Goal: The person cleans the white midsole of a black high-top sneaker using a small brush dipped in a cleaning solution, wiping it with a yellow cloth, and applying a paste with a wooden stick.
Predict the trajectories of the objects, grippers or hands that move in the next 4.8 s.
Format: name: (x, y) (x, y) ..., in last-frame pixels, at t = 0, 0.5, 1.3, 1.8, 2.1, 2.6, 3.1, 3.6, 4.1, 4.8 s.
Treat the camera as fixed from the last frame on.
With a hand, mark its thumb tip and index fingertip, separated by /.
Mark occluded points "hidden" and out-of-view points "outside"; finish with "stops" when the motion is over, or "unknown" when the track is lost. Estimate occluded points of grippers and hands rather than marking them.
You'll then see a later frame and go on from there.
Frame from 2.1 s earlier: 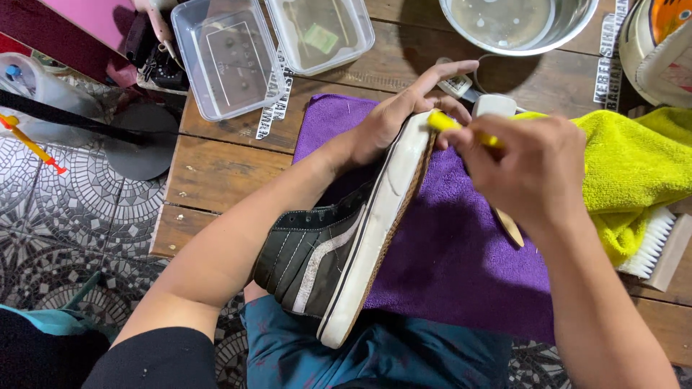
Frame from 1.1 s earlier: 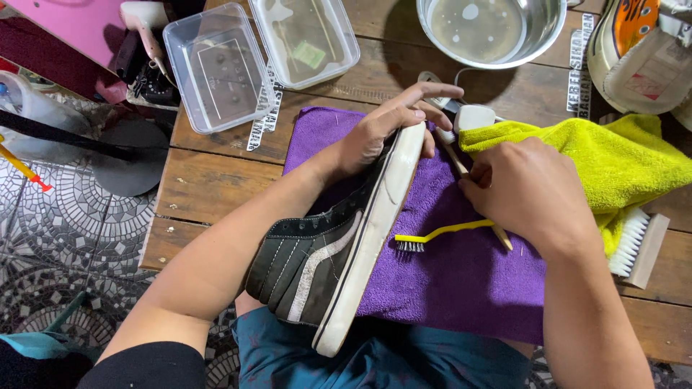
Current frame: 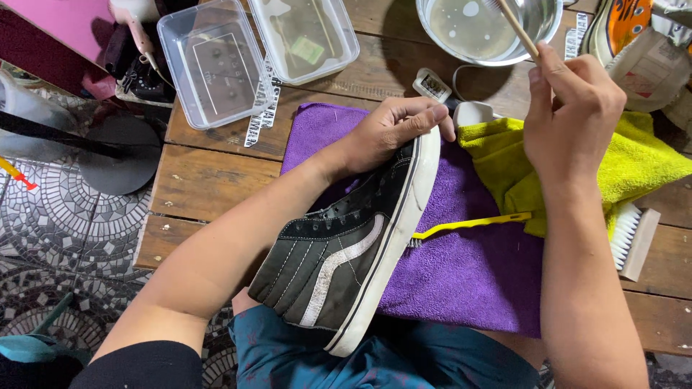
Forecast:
black high-top sneaker: (344, 246) (348, 248) (351, 245) (351, 243) (353, 241) stops
wooden toothbrush: (530, 45) (521, 55) (546, 60) (574, 78) (555, 74) (549, 69) (522, 127) (471, 132) (460, 156) (477, 123)
left hand: (440, 111)/(451, 141) (449, 116)/(455, 141) (448, 117)/(452, 141) (445, 116)/(452, 141) (438, 105)/(452, 141) (428, 95)/(460, 124) (429, 97)/(449, 136) (432, 101)/(438, 136) (434, 107)/(433, 135) (434, 106)/(439, 136)
right hand: (541, 67)/(537, 44) (531, 68)/(521, 60) (539, 69)/(526, 64) (571, 88)/(567, 83) (574, 91)/(574, 90) (569, 73)/(586, 97) (544, 125)/(550, 139) (477, 153)/(512, 156) (470, 172)/(500, 168) (471, 151)/(504, 151)

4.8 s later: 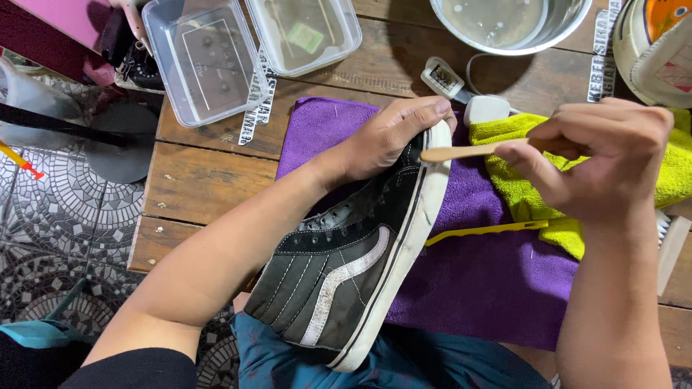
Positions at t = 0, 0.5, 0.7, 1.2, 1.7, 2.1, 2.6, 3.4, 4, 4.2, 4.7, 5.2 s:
wooden toothbrush: (497, 148) (496, 147) (499, 144) (503, 127) (503, 119) (505, 130) (488, 181) (487, 175) (486, 181) (475, 199) (472, 208) (462, 230)
left hand: (444, 104)/(449, 136) (419, 71)/(450, 136) (397, 61)/(453, 139) (390, 69)/(455, 141) (393, 69)/(454, 115) (402, 68)/(454, 139) (426, 90)/(454, 144) (424, 89)/(448, 142) (440, 117)/(448, 145) (440, 115)/(446, 143) (446, 127)/(446, 143) (445, 127)/(444, 144)
right hand: (485, 155)/(522, 155) (488, 144)/(525, 153) (494, 138)/(532, 154) (499, 125)/(526, 139) (498, 119)/(530, 134) (500, 132)/(533, 146) (478, 199)/(511, 193) (486, 180)/(525, 172) (482, 194)/(521, 182) (471, 204)/(516, 191) (474, 216)/(515, 198) (474, 234)/(505, 215)

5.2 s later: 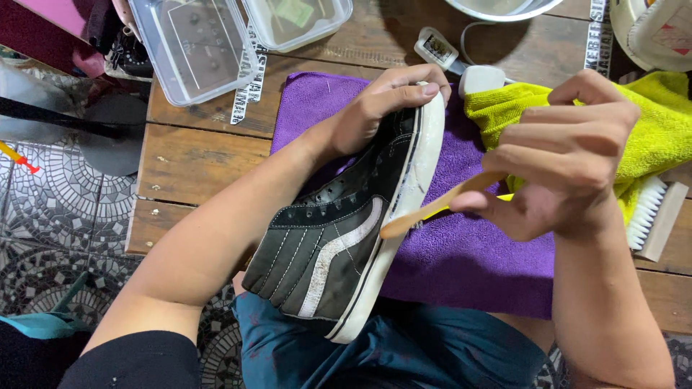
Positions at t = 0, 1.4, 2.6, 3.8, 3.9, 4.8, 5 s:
wooden toothbrush: (456, 194) (495, 98) (499, 87) (485, 135) (485, 137) (494, 97) (492, 93)
left hand: (437, 90)/(438, 111) (437, 90)/(439, 110) (441, 84)/(442, 106) (441, 85)/(440, 110) (442, 87)/(442, 111) (439, 80)/(439, 107) (436, 73)/(445, 107)
right hand: (468, 196)/(500, 179) (490, 104)/(524, 117) (494, 87)/(530, 100) (484, 131)/(531, 131) (484, 138)/(532, 133) (494, 84)/(530, 98) (495, 82)/(535, 97)

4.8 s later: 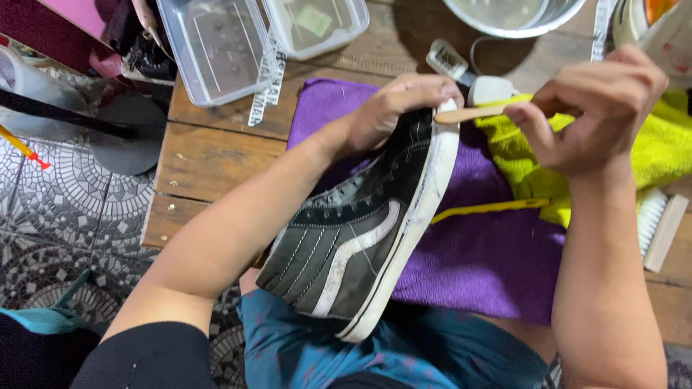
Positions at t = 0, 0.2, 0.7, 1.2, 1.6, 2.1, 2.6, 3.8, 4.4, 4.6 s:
black high-top sneaker: (362, 223) (363, 221) (364, 224) (365, 224) (351, 220) (353, 217) (351, 219) (349, 219) (353, 223) (356, 221)
small yellow brush: (487, 206) (487, 206) (487, 206) (487, 206) (487, 206) (487, 206) (510, 223) (443, 195) (431, 190) (454, 167)
wooden toothbrush: (504, 109) (502, 106) (510, 104) (521, 106) (501, 163) (491, 160) stops
left hand: (454, 91)/(452, 116) (451, 84)/(457, 117) (451, 93)/(459, 113) (451, 92)/(458, 116) (443, 86)/(455, 114) (441, 85)/(453, 115) (444, 68)/(447, 115) (448, 80)/(444, 117) stops
right hand: (504, 98)/(536, 113) (505, 95)/(542, 112) (509, 88)/(553, 115) (521, 93)/(552, 118) (500, 166)/(519, 164) (492, 188)/(496, 177) (507, 231)/(509, 226) (412, 197)/(455, 200) (405, 192)/(460, 194) (417, 174)/(465, 183)

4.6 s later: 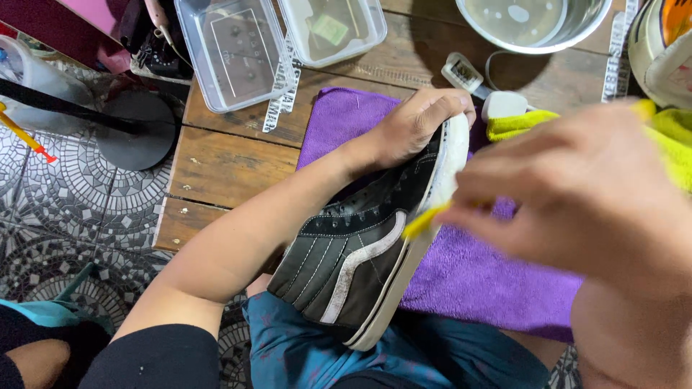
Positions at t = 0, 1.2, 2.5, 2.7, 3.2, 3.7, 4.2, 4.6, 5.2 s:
small yellow brush: (481, 197) (520, 126) (504, 99) (507, 73) (496, 75) (494, 82) (488, 102) (497, 100) (509, 99)
left hand: (466, 98)/(463, 134) (467, 101)/(462, 135) (454, 94)/(470, 116) (454, 84)/(456, 103) (456, 94)/(473, 106) (455, 108)/(472, 120) (452, 113)/(467, 118) (452, 111)/(464, 124) (456, 108)/(478, 121)
right hand: (437, 195)/(484, 205) (471, 151)/(496, 148) (479, 83)/(506, 115) (480, 72)/(503, 102) (474, 83)/(484, 105) (468, 84)/(491, 108) (462, 83)/(492, 111) (458, 93)/(502, 116) (465, 89)/(513, 117)

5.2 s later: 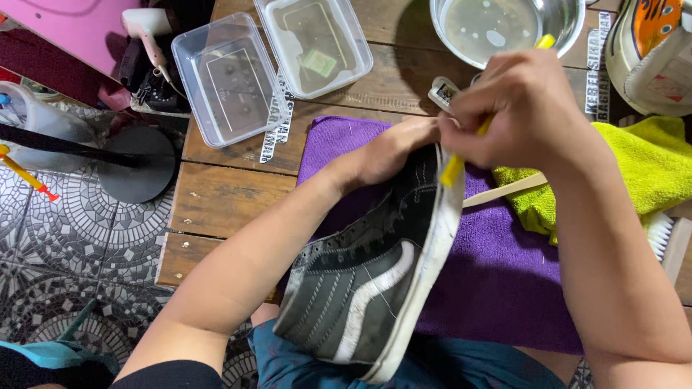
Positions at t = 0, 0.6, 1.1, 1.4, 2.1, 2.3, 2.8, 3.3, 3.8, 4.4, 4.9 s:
black high-top sneaker: (373, 265) (370, 264) (372, 264) (373, 265) (371, 264) (369, 259) (373, 261) (372, 264) (353, 260) (349, 261) (356, 265)
small yellow brush: (489, 122) (495, 131) (485, 131) (480, 145) (484, 103) (479, 99) (472, 104) (477, 102) (486, 97) (474, 129) (477, 139)
left hand: (443, 129)/(466, 139) (446, 122)/(465, 141) (443, 127)/(458, 146) (446, 129)/(449, 148) (443, 126)/(465, 128) (440, 126)/(466, 117) (443, 126)/(461, 107) (439, 117)/(454, 92) (438, 115)/(464, 107) (435, 104)/(448, 130) (438, 125)/(462, 117)
right hand: (447, 112)/(495, 137) (446, 122)/(496, 149) (443, 123)/(478, 156) (437, 128)/(476, 162) (449, 100)/(489, 119) (442, 103)/(482, 117) (430, 100)/(475, 123) (442, 97)/(488, 114) (454, 86)/(484, 115) (438, 111)/(479, 141) (439, 126)/(462, 162)

